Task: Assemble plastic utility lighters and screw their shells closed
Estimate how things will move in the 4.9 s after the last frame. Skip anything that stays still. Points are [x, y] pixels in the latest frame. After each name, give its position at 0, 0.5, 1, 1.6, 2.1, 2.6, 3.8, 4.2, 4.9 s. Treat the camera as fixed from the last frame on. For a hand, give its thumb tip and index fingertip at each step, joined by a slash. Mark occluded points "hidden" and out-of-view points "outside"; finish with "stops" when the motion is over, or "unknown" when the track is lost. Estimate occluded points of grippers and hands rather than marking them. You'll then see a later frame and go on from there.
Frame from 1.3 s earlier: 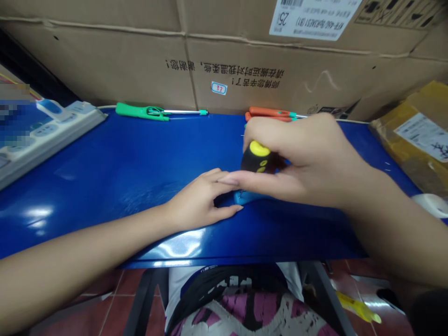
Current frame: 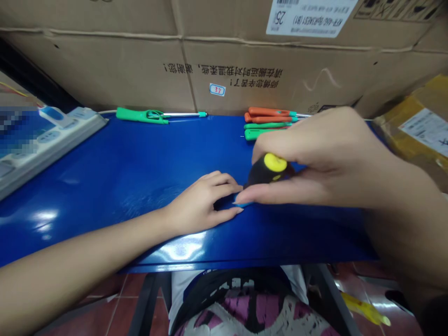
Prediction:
black and yellow screwdriver: [263, 175] [257, 166] [254, 178] [262, 168] [263, 164] [261, 166] [268, 174] [259, 164] [253, 170]
blue utility lighter: [239, 201] [271, 193] [266, 194] [246, 201] [257, 197] [268, 194] [253, 199] [261, 198] [251, 200]
right hand: [242, 189]/[258, 168] [268, 161]/[235, 150] [248, 171]/[238, 171] [239, 179]/[256, 165] [234, 176]/[250, 158] [266, 173]/[246, 159] [255, 191]/[271, 170] [247, 172]/[221, 150] [259, 181]/[234, 170]

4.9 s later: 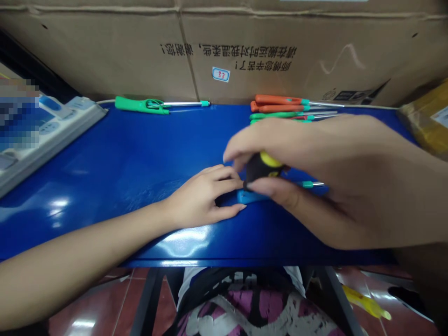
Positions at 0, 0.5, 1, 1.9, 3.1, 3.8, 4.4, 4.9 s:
black and yellow screwdriver: [259, 168] [258, 167] [259, 170] [264, 168] hidden [267, 166] [260, 182] [258, 173]
blue utility lighter: [255, 197] [255, 196] [249, 197] [241, 195] [255, 197] [271, 192] [283, 185] [253, 196]
left hand: [244, 206]/[248, 191] [244, 207]/[249, 189] [245, 206]/[248, 194] [244, 204]/[249, 191] [245, 206]/[249, 192] [248, 207]/[249, 193] [246, 207]/[241, 199] [247, 207]/[244, 195]
right hand: [265, 181]/[236, 167] [263, 179]/[226, 159] [246, 185]/[238, 181] [247, 186]/[254, 157] unknown

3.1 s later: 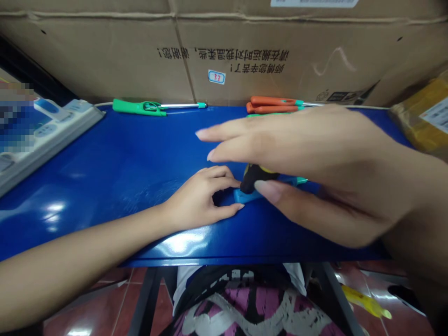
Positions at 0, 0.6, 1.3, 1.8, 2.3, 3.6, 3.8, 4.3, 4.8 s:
black and yellow screwdriver: hidden [259, 162] [251, 177] [250, 169] [245, 169] [256, 174] [262, 169] [256, 165] [266, 155]
blue utility lighter: [251, 195] [267, 190] [279, 184] [249, 195] [254, 192] [260, 191] [250, 197] [255, 194] [269, 188]
left hand: [242, 205]/[245, 190] [244, 206]/[245, 191] [243, 205]/[237, 198] [243, 205]/[240, 194] [243, 205]/[241, 195] [244, 205]/[244, 192] [244, 204]/[240, 194] [244, 205]/[243, 193] [237, 202]/[238, 190]

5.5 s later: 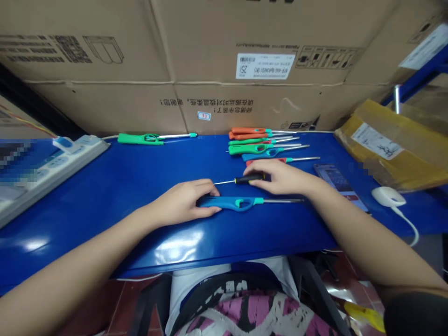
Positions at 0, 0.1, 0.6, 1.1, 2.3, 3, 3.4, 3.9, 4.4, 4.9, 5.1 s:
black and yellow screwdriver: [242, 179] [244, 181] [246, 179] [246, 179] [246, 176] [250, 169] [245, 169] stops
blue utility lighter: [242, 203] [241, 206] [225, 146] [259, 136] stops
green lighter shell cover half: [139, 140] [139, 140] [139, 140] [139, 140] [139, 140] [153, 151] [155, 149] [164, 158] [200, 169] [209, 178] [210, 177]
green lighter shell base half: [150, 137] [150, 137] [150, 137] [150, 137] [150, 137] [169, 156] [202, 178] [210, 185] [218, 186] [224, 189] [227, 193]
lighter mechanism with metal nozzle: [166, 136] [166, 136] [166, 136] [166, 136] [172, 135] [195, 166] [225, 190] [231, 191] [238, 189] [242, 192] [245, 196]
teal lighter trigger: hidden hidden hidden hidden hidden hidden [206, 178] [214, 183] [223, 184] [229, 188] [233, 192]
left hand: [218, 209]/[219, 201] [215, 209]/[217, 201] [203, 147]/[207, 160] [245, 137]/[243, 131] [197, 139]/[198, 134] [206, 172]/[212, 172] [190, 169]/[202, 158] [164, 166]/[166, 157] [198, 167]/[201, 167] [206, 171]/[211, 167] [205, 174]/[209, 168]
right hand: [252, 183]/[245, 178] [254, 188]/[246, 184] [249, 189]/[250, 182] [246, 191]/[260, 181] [246, 184]/[246, 177] [254, 173]/[259, 172] [243, 189]/[245, 181] [253, 200]/[259, 196] [257, 194]/[262, 193] [256, 195]/[260, 198] [261, 200]/[266, 201]

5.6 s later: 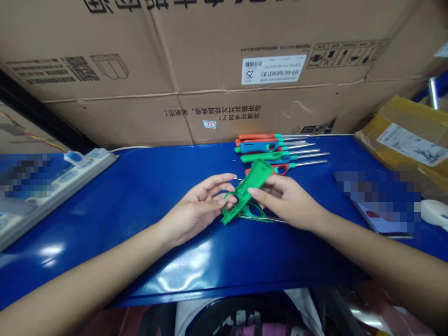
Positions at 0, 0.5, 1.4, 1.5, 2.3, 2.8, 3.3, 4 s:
green lighter shell cover half: [246, 190] [259, 196] [245, 195] stops
green lighter shell base half: [251, 214] [241, 212] [239, 217] [238, 220] [242, 223] [241, 225] [241, 225] [244, 213]
lighter mechanism with metal nozzle: [265, 218] [264, 219] [254, 215] [254, 215] [251, 207] [251, 212] [251, 213] [253, 203]
teal lighter trigger: [246, 211] [245, 210] [248, 212] [249, 213] [250, 204] [251, 209] [254, 210] [257, 190]
left hand: [230, 201]/[233, 175] [231, 219]/[239, 204] [234, 225]/[232, 219] [236, 228]/[233, 222] [238, 223]/[237, 220] [233, 218]/[229, 217] [229, 216]/[224, 216] [232, 220]/[231, 207]
right hand: [247, 193]/[244, 193] [258, 186]/[253, 177] [257, 220]/[260, 217] [258, 219]/[261, 219] [261, 205]/[268, 210] [262, 210]/[269, 214] [266, 208]/[272, 213] [269, 193]/[266, 193]

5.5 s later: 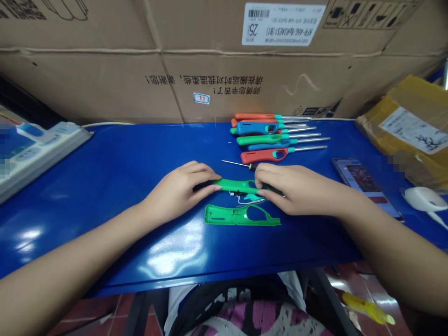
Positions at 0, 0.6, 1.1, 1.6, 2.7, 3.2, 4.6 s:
green lighter shell cover half: [239, 187] [233, 182] [233, 177] stops
green lighter shell base half: [241, 217] [241, 217] [241, 217] [237, 214] [231, 211] stops
lighter mechanism with metal nozzle: [246, 197] [246, 197] [244, 195] [243, 194] [241, 193] [255, 197] [257, 206]
teal lighter trigger: [253, 198] [253, 198] [251, 193] [254, 191] [240, 206] stops
left hand: [220, 188]/[223, 180] [212, 171]/[215, 168] [221, 197]/[225, 191] [224, 225]/[222, 209] [224, 222]/[219, 208] [221, 221]/[218, 209] [226, 210]/[230, 204]
right hand: [260, 193]/[262, 193] [254, 180]/[245, 173] [256, 195]/[265, 197] [260, 194]/[266, 195] [252, 211]/[259, 210] [273, 196]/[273, 198] [261, 202]/[257, 203]

